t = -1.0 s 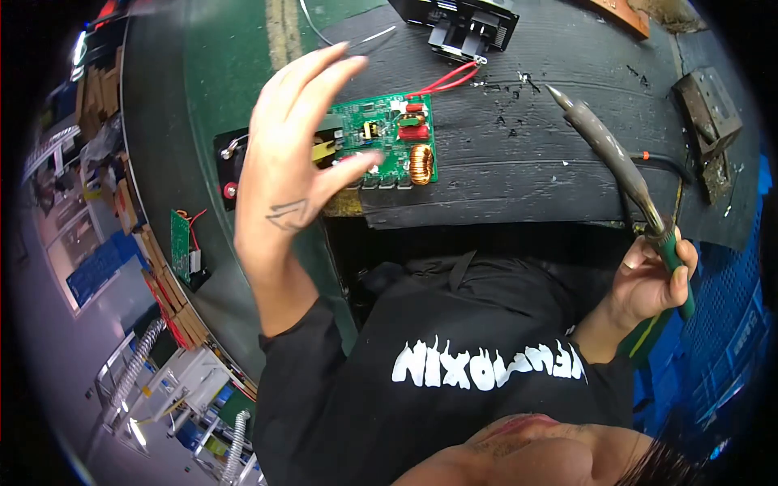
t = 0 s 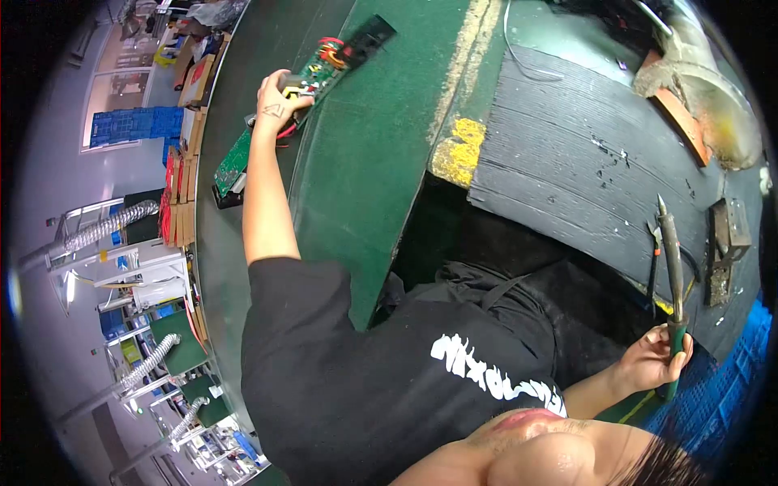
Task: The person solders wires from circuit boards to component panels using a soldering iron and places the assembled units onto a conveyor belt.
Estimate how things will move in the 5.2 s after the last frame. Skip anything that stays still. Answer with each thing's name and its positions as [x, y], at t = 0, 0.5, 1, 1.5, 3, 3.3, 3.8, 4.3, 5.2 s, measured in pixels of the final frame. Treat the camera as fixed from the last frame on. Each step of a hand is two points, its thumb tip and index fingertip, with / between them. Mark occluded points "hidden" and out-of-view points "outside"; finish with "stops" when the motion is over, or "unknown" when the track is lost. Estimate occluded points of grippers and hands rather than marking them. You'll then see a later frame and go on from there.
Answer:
green-handled soldering iron: [673, 282] [656, 247] [640, 238] [646, 258] [676, 285] [676, 297] [677, 301] [679, 311] [681, 304]
green circuit board with attached black panel: [316, 77] [265, 105] stops
green circuit board with loose red wires: [235, 168] [235, 168] [240, 182] [207, 166] [541, 129] [546, 108] [499, 149] stops
black plastic socket panel: hidden hidden hidden hidden hidden hidden hidden outside [631, 51]
left hand: [307, 98]/[287, 72] [237, 129]/[207, 116] [243, 203]/[228, 170] [195, 181]/[191, 128] [500, 142]/[532, 96] [511, 98]/[536, 72] [556, 56]/[559, 39] outside [599, 50]/[624, 65]
right hand: [681, 360]/[687, 336] [678, 330]/[678, 303] [671, 320]/[669, 290] [671, 339]/[674, 311] [687, 357]/[693, 331] [680, 372]/[687, 347] [680, 375]/[687, 350] [677, 384]/[687, 359] [681, 377]/[689, 353]

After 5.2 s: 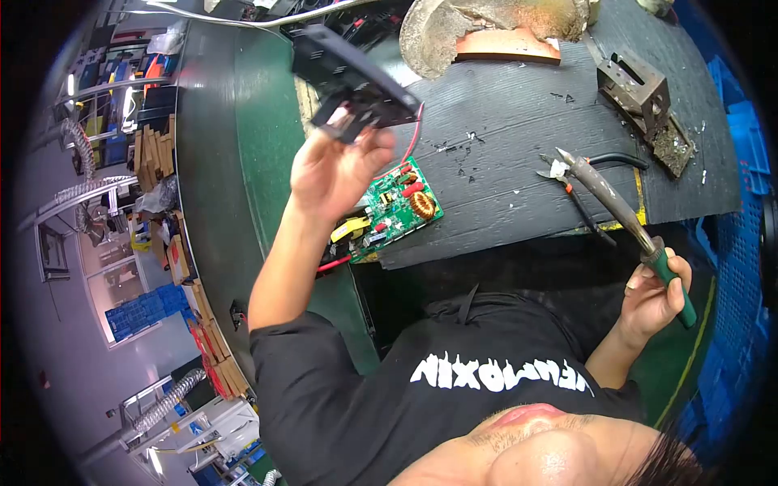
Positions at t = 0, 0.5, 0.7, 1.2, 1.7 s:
green-handled soldering iron: [625, 216] [617, 209] [619, 212] [609, 208] [597, 200]
black plastic socket panel: [351, 83] [352, 111] [391, 128] [418, 95] [417, 98]
left hand: [324, 121]/[359, 98] [322, 118]/[360, 108] [383, 129]/[390, 114] [400, 108]/[401, 90] [399, 113]/[408, 96]
right hand: [677, 286]/[670, 256] [673, 279]/[665, 248] [673, 283]/[665, 253] [667, 272]/[657, 243] [659, 261]/[648, 231]

